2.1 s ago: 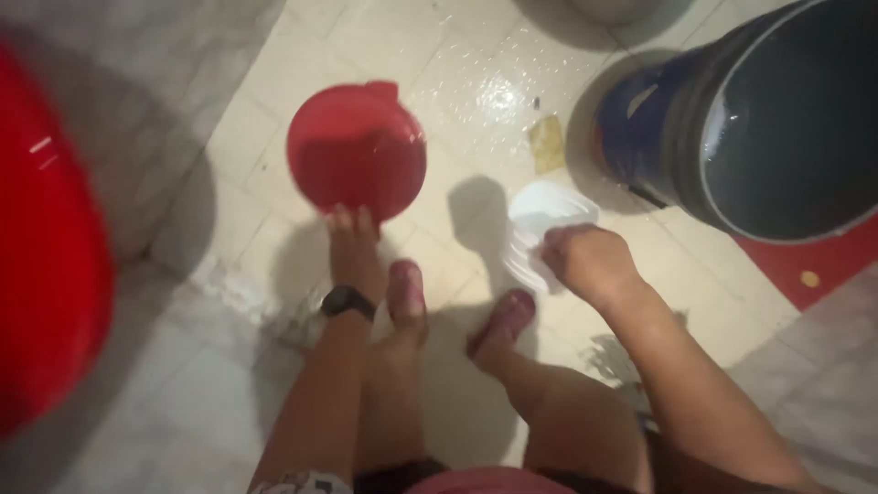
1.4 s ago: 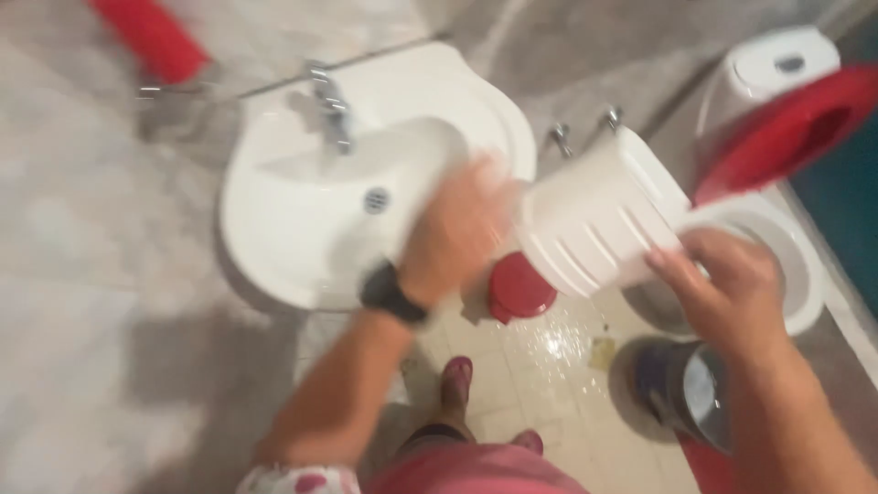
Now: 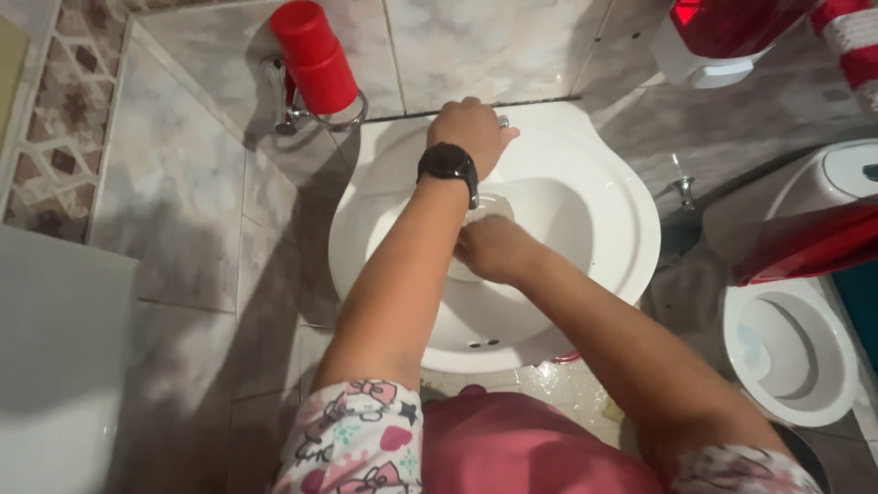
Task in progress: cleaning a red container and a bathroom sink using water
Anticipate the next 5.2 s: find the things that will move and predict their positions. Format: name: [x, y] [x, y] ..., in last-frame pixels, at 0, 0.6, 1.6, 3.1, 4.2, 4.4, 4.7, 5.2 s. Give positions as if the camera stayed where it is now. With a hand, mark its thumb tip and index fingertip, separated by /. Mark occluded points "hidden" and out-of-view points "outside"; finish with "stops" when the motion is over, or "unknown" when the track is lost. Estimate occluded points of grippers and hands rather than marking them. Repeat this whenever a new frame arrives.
right hand: [448, 247]/[460, 246] [444, 241]/[462, 240] [541, 261]/[549, 214] [436, 249]/[444, 237] [491, 263]/[495, 255] [491, 266]/[488, 248] [489, 266]/[491, 257] [490, 265]/[493, 260]

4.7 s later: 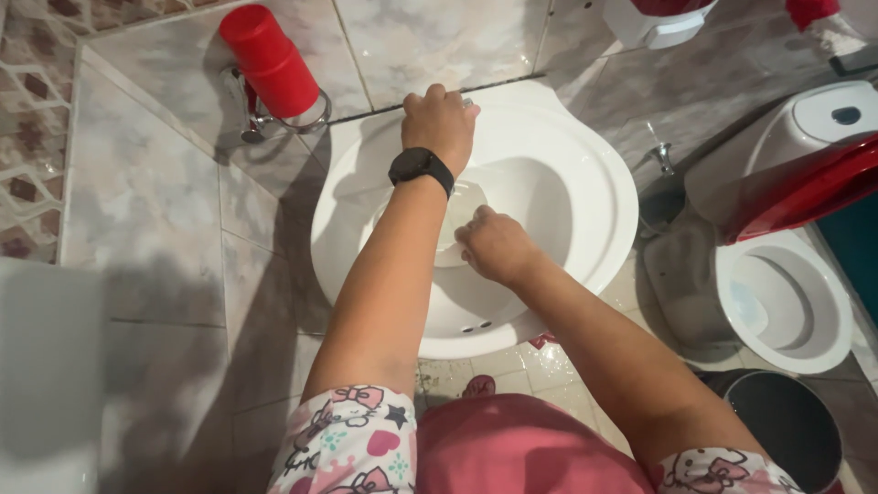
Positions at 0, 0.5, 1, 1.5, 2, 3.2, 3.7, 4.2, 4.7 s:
red pedal bin with lid: [543, 340] [543, 340] [543, 340] [543, 340] [543, 340] [543, 340] [543, 340] [566, 301] [584, 303]
white ribbed plastic container: [458, 222] [460, 222] [458, 222] [449, 227] [437, 222] [670, 256] [662, 374] [593, 408] [565, 386]
left hand: [476, 110]/[459, 110] [476, 112]/[460, 106] [475, 111]/[458, 106] [461, 112]/[443, 108] [436, 136]/[434, 150] [490, 164]/[495, 113] [530, 341]/[522, 321] [515, 357]/[488, 325] [528, 356]/[514, 327]
right hand: [466, 255]/[468, 246] [467, 253]/[470, 248] [467, 252]/[468, 247] [460, 254]/[462, 253] [449, 258]/[449, 245] [708, 337]/[718, 326] [670, 405]/[673, 406] [602, 435]/[602, 435] [574, 408]/[572, 406]

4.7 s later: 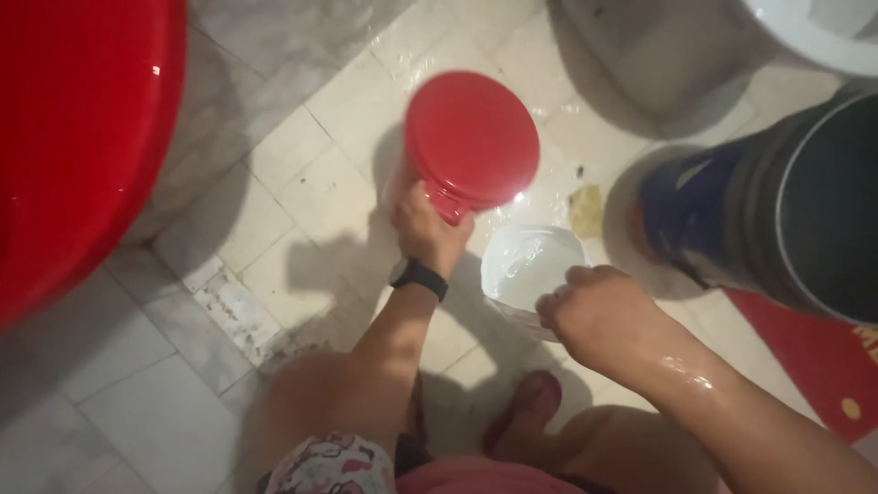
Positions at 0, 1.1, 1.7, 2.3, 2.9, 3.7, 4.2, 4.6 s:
red pedal bin with lid: [466, 145] [490, 220] [485, 190] [489, 188] [467, 225] [465, 239] [474, 218] [519, 211]
white ribbed plastic container: [532, 277] [564, 289] [576, 285] [673, 293] [583, 282] [540, 284] [536, 301] [508, 315]
left hand: [466, 213]/[419, 178] [437, 207]/[433, 203] [384, 228]/[391, 227] [396, 251]/[413, 251] [385, 279]/[404, 282] [381, 290]/[395, 297] [391, 266]/[411, 275] [445, 249]/[455, 259]
right hand: [557, 323]/[554, 316] [577, 334]/[575, 326] [581, 327]/[583, 319] [686, 343]/[679, 333] [605, 332]/[594, 328] [553, 334]/[541, 327] [546, 345]/[542, 341] [499, 287]/[502, 283]

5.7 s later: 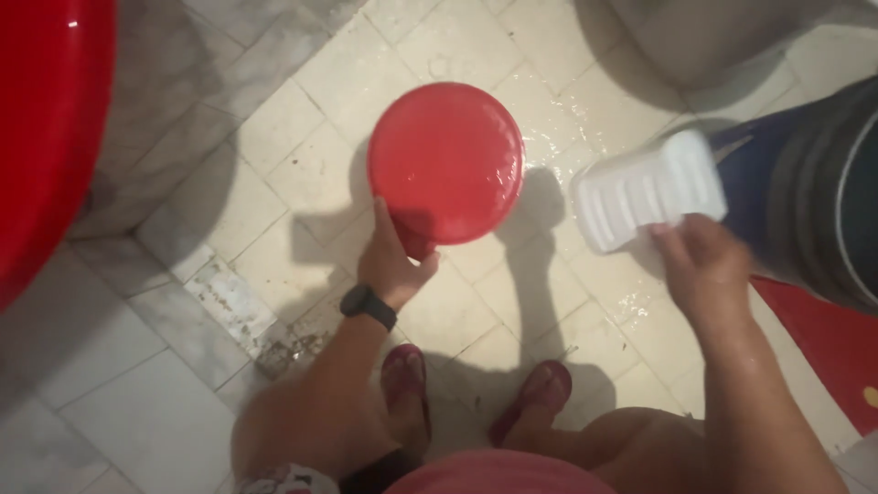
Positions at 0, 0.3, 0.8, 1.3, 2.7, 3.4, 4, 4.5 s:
red pedal bin with lid: [446, 165] [441, 175] [225, 234] [225, 234] [400, 137] [389, 181] [384, 193] [376, 204]
white ribbed plastic container: [648, 192] [616, 162] [21, 4] outside stops
left hand: [432, 253]/[371, 194] [420, 239]/[374, 201] [87, 151]/outside [300, 222]/[272, 190] [411, 221]/[343, 159] [344, 208]/[327, 155] [336, 213]/[313, 159] [340, 233]/[319, 166]
right hand: [647, 232]/[658, 243] [628, 223]/[644, 220] [129, 95]/[72, 94] [387, 56]/outside [442, 242]/[425, 208] [543, 178]/[548, 161] [505, 198]/[534, 161] [500, 206]/[513, 189]

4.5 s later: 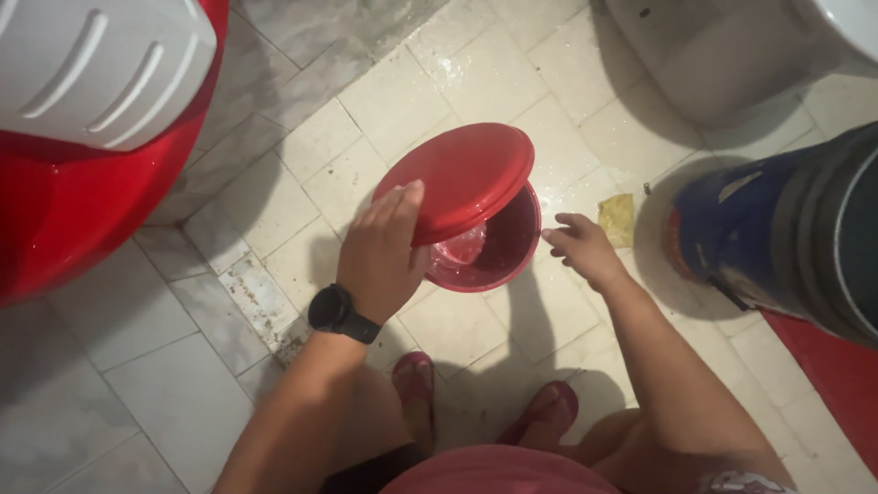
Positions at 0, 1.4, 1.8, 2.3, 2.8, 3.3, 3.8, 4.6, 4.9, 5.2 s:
red pedal bin with lid: [473, 217] [595, 373] stops
white ribbed plastic container: [103, 66] hidden hidden hidden outside outside [87, 55] [118, 148] outside [44, 234]
right hand: [546, 233]/[556, 219] [124, 106]/[143, 26] [557, 158]/[630, 156] unknown

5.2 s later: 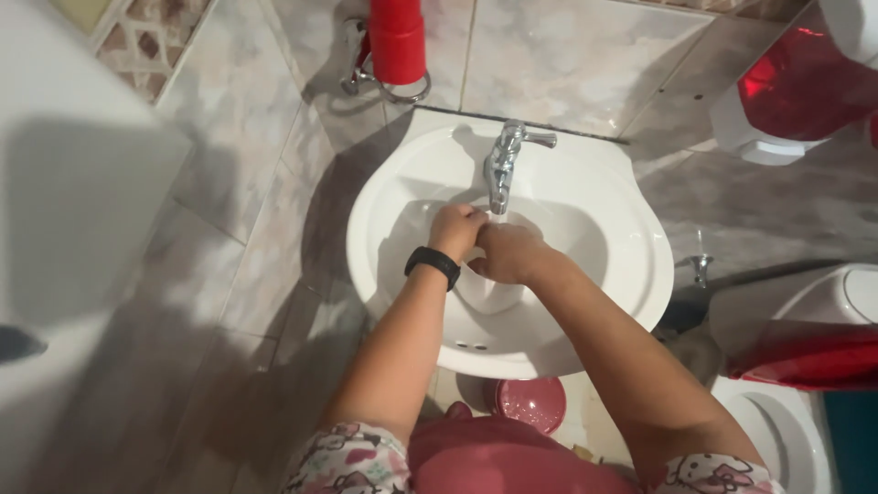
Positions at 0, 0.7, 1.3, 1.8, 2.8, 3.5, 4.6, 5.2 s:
white ribbed plastic container: [497, 263] [501, 248] [496, 249] [494, 262] [492, 262] [500, 266] [500, 252] [513, 238]
left hand: [483, 216]/[483, 218] [491, 216]/[491, 207] [475, 211]/[477, 201] [477, 218]/[479, 216] [482, 212]/[479, 218] [485, 217]/[485, 222] [475, 219]/[478, 210] [489, 262]/[486, 234]
right hand: [475, 266]/[475, 246] [478, 270]/[482, 263] [481, 264]/[479, 258] [521, 246]/[515, 228] [500, 248]/[501, 235] [485, 266]/[482, 261] [493, 261]/[495, 262] [510, 252]/[509, 257]

